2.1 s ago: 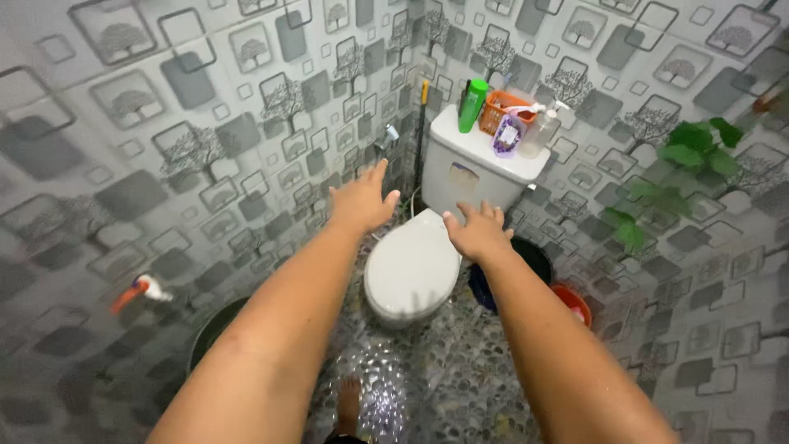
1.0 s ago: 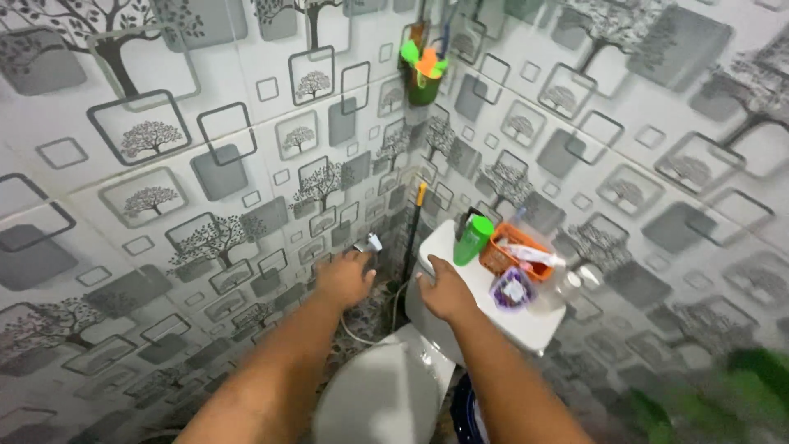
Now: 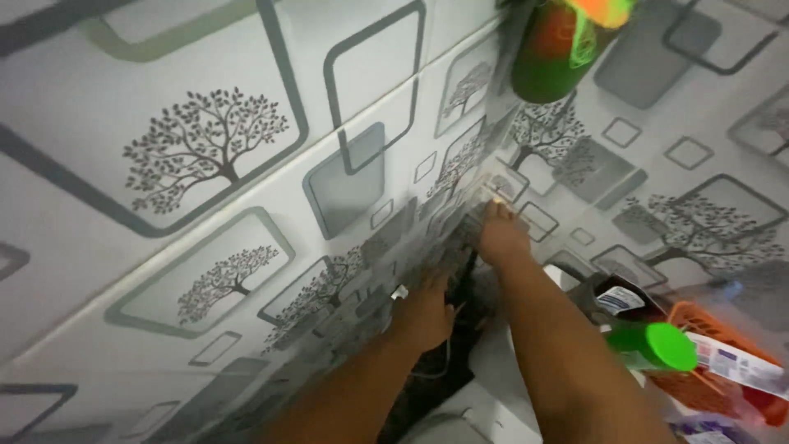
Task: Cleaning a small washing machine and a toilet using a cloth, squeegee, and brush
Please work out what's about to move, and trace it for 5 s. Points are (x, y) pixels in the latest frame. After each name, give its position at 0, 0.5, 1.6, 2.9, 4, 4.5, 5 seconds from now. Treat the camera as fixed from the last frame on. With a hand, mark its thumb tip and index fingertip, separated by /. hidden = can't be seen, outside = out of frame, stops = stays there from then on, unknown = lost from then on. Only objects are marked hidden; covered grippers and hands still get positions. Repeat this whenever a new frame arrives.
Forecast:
green squeegee with long grey, yellow-tipped handle: (472, 261) (478, 270) (433, 338) outside outside outside outside
left hand: (449, 305)/(446, 267) (427, 322)/(432, 296) (460, 416)/(419, 358) outside outside outside outside
right hand: (485, 232)/(494, 205) (497, 233)/(495, 227) (425, 380)/(453, 365) outside outside outside outside

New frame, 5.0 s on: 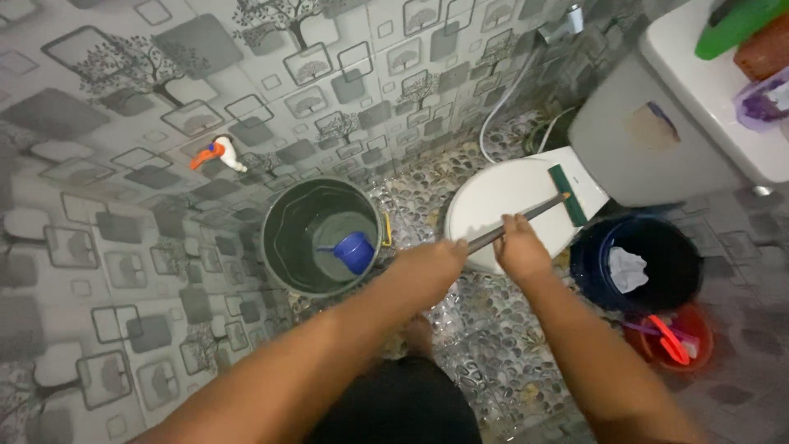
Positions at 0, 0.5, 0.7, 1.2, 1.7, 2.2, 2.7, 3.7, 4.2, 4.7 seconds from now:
green squeegee with long grey, yellow-tipped handle: (497, 233) (503, 225) (488, 230) (469, 243) (489, 237) (509, 225) (507, 230) (477, 250) (518, 222) (489, 227)
left hand: (443, 269)/(456, 252) (446, 256)/(455, 253) (431, 264)/(438, 263) (426, 280)/(432, 271) (442, 265)/(443, 260) (450, 247)/(456, 244) (444, 254)/(452, 257) (432, 289)/(430, 283) (460, 247)/(474, 245) (410, 267)/(433, 257)
right hand: (496, 235)/(503, 218) (504, 229)/(508, 209) (489, 233)/(491, 215) (470, 245)/(475, 227) (494, 237)/(500, 223) (507, 230)/(511, 215) (506, 234)/(509, 222) (482, 252)/(486, 234) (513, 232)/(521, 214) (484, 238)/(496, 226)

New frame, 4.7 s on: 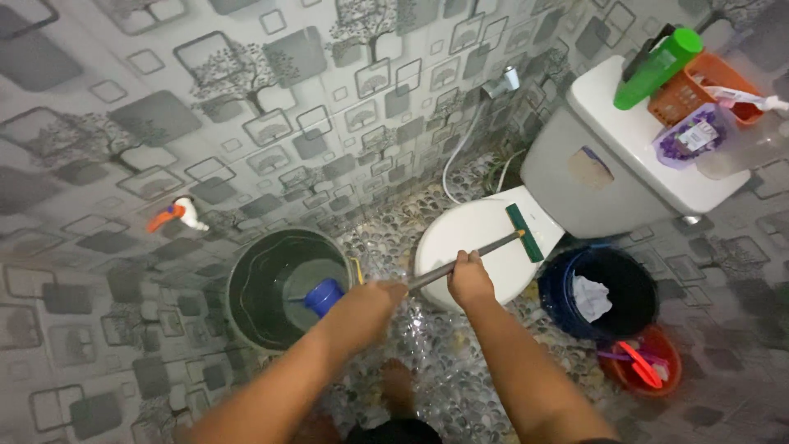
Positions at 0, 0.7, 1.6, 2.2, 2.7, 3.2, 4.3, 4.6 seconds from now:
green squeegee with long grey, yellow-tipped handle: (452, 265) (360, 313) (463, 276) (467, 281) (431, 305) (403, 324) (454, 260) (439, 262)
left hand: (377, 313)/(399, 301) (273, 377)/(285, 373) (401, 325)/(413, 309) (398, 323)/(413, 322) (363, 364)/(375, 359) (331, 403)/(341, 395) (378, 322)/(407, 293) (366, 318)/(392, 287)
right hand: (451, 274)/(462, 262) (368, 313)/(381, 296) (467, 279)/(473, 265) (464, 288)/(477, 276) (436, 306)/(443, 287) (414, 318)/(422, 307) (457, 262)/(460, 256) (444, 265)/(449, 259)

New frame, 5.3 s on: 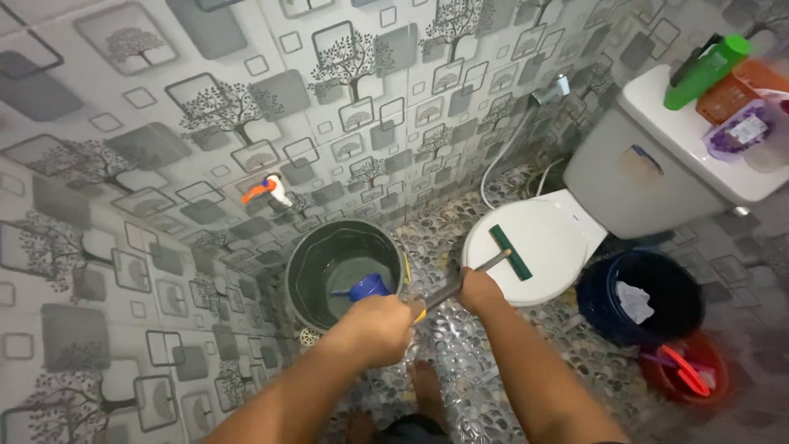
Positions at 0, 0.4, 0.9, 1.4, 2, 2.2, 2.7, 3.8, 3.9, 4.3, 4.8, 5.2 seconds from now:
green squeegee with long grey, yellow-tipped handle: (457, 286) (464, 296) (510, 275) (532, 264) (481, 284) (453, 291) (426, 291) (514, 238) (510, 241) (481, 256) (452, 281) (469, 267)
left hand: (406, 331)/(410, 320) (423, 339)/(418, 328) (469, 310)/(462, 300) (489, 290)/(493, 281) (427, 320)/(427, 315) (392, 330)/(398, 313) (384, 324)/(376, 317) (478, 261)/(476, 255) (475, 263)/(475, 256) (441, 284)/(437, 281) (411, 313)/(401, 313) (444, 290)/(433, 288)
right hand: (456, 290)/(466, 284) (459, 304)/(469, 288) (511, 282)/(511, 267) (528, 270)/(530, 265) (480, 292)/(487, 287) (446, 296)/(462, 292) (436, 293)/(434, 283) (500, 239)/(514, 245) (502, 249)/(510, 248) (479, 263)/(484, 264) (448, 288)/(459, 281) (470, 268)/(475, 263)

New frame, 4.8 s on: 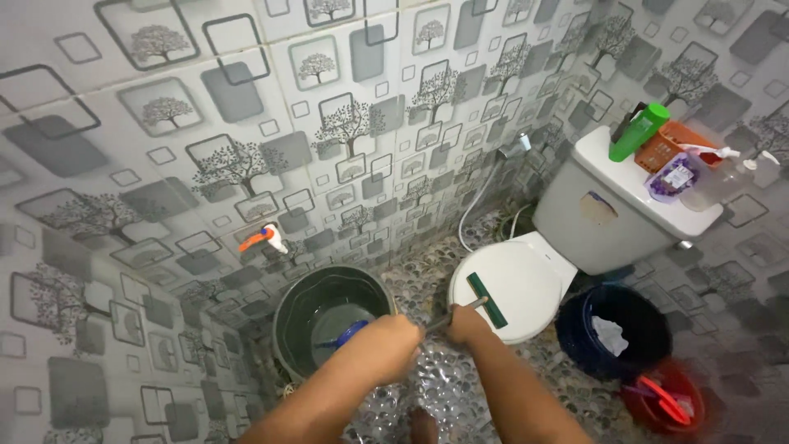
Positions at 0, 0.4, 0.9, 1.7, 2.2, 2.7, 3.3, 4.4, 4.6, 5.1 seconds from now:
green squeegee with long grey, yellow-tipped handle: (446, 319) (462, 305) (504, 294) (493, 292) (461, 314) (469, 307) (507, 289) (457, 317) (434, 327) (413, 327)
left hand: (415, 352)/(404, 353) (445, 327)/(435, 326) (471, 309)/(470, 308) (459, 315)/(456, 300) (414, 333)/(417, 332) (429, 326)/(433, 319) (462, 315)/(473, 306) (402, 350)/(410, 343) (372, 364)/(381, 362) (357, 361)/(363, 362)
right hand: (442, 328)/(451, 321) (461, 307)/(465, 301) (500, 300)/(503, 297) (488, 300)/(489, 298) (465, 319)/(462, 317) (466, 314)/(469, 307) (502, 290)/(505, 296) (451, 327)/(461, 318) (431, 333)/(438, 331) (418, 335)/(419, 335)

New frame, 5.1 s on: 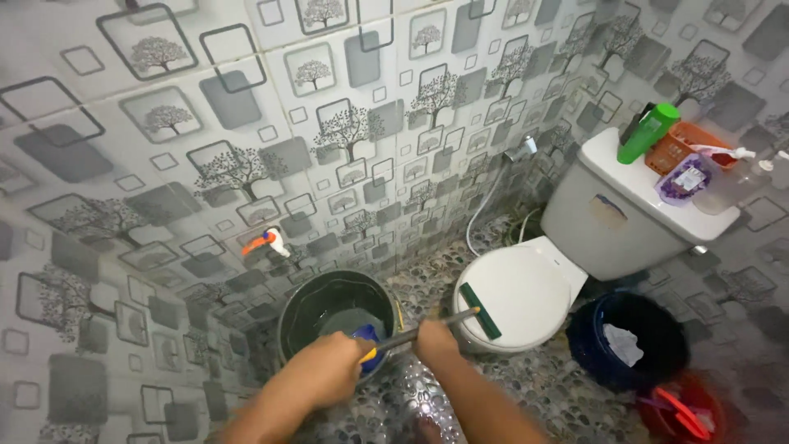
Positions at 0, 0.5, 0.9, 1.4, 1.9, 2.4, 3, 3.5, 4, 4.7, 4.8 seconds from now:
green squeegee with long grey, yellow-tipped handle: (414, 333) (484, 290) (497, 283) (473, 295) (417, 329) (421, 333) (490, 315) (505, 307) (498, 311) (457, 327) (459, 323)
left hand: (353, 367)/(359, 368) (428, 323)/(454, 311) (447, 314)/(465, 301) (416, 324)/(435, 323) (360, 377)/(375, 373) (368, 371)/(374, 371) (442, 344)/(466, 337) (456, 347)/(469, 326) (454, 343)/(461, 333) (400, 367)/(412, 360) (405, 362)/(419, 352)
right hand: (422, 341)/(423, 341) (487, 294)/(486, 296) (499, 291)/(496, 291) (476, 303)/(476, 303) (425, 335)/(432, 324) (429, 337)/(431, 338) (491, 312)/(492, 311) (505, 313)/(506, 312) (493, 319)/(503, 305) (459, 335)/(464, 332) (459, 331)/(466, 327)

